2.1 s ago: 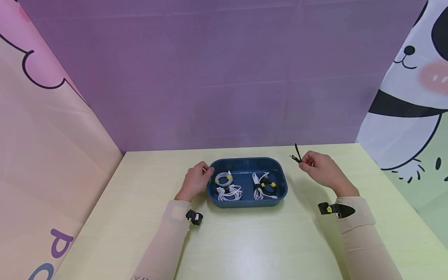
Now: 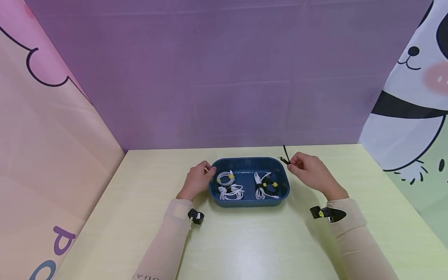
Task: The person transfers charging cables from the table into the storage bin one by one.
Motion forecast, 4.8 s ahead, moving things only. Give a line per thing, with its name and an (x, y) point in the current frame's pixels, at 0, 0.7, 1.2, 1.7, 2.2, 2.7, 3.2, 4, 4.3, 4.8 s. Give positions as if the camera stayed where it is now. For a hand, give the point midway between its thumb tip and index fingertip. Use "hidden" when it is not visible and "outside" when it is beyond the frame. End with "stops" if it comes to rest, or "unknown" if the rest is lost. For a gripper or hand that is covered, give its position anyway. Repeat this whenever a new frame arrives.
black bundled charging cable: (288, 161) (284, 161) (283, 160) (281, 161) (279, 160) (274, 161) (270, 162) (265, 165) (263, 167) (260, 170)
right hand: (282, 166) (278, 166) (277, 166) (275, 166) (273, 166) (269, 167) (265, 170) (260, 174) (259, 175) (257, 176)

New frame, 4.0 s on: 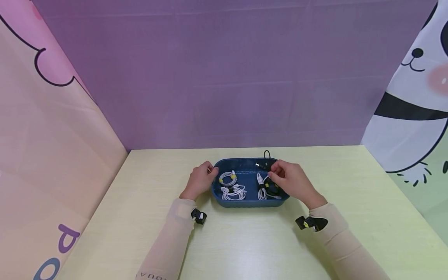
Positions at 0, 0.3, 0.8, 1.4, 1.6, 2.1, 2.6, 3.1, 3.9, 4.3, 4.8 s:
black bundled charging cable: (267, 166) (265, 167) (262, 170) (259, 172) (258, 172) (256, 172) (252, 172) (250, 173) (247, 172) (245, 177) (244, 181)
right hand: (263, 174) (261, 175) (259, 177) (256, 178) (255, 179) (252, 179) (250, 180) (248, 179) (243, 178) (242, 182) (242, 185)

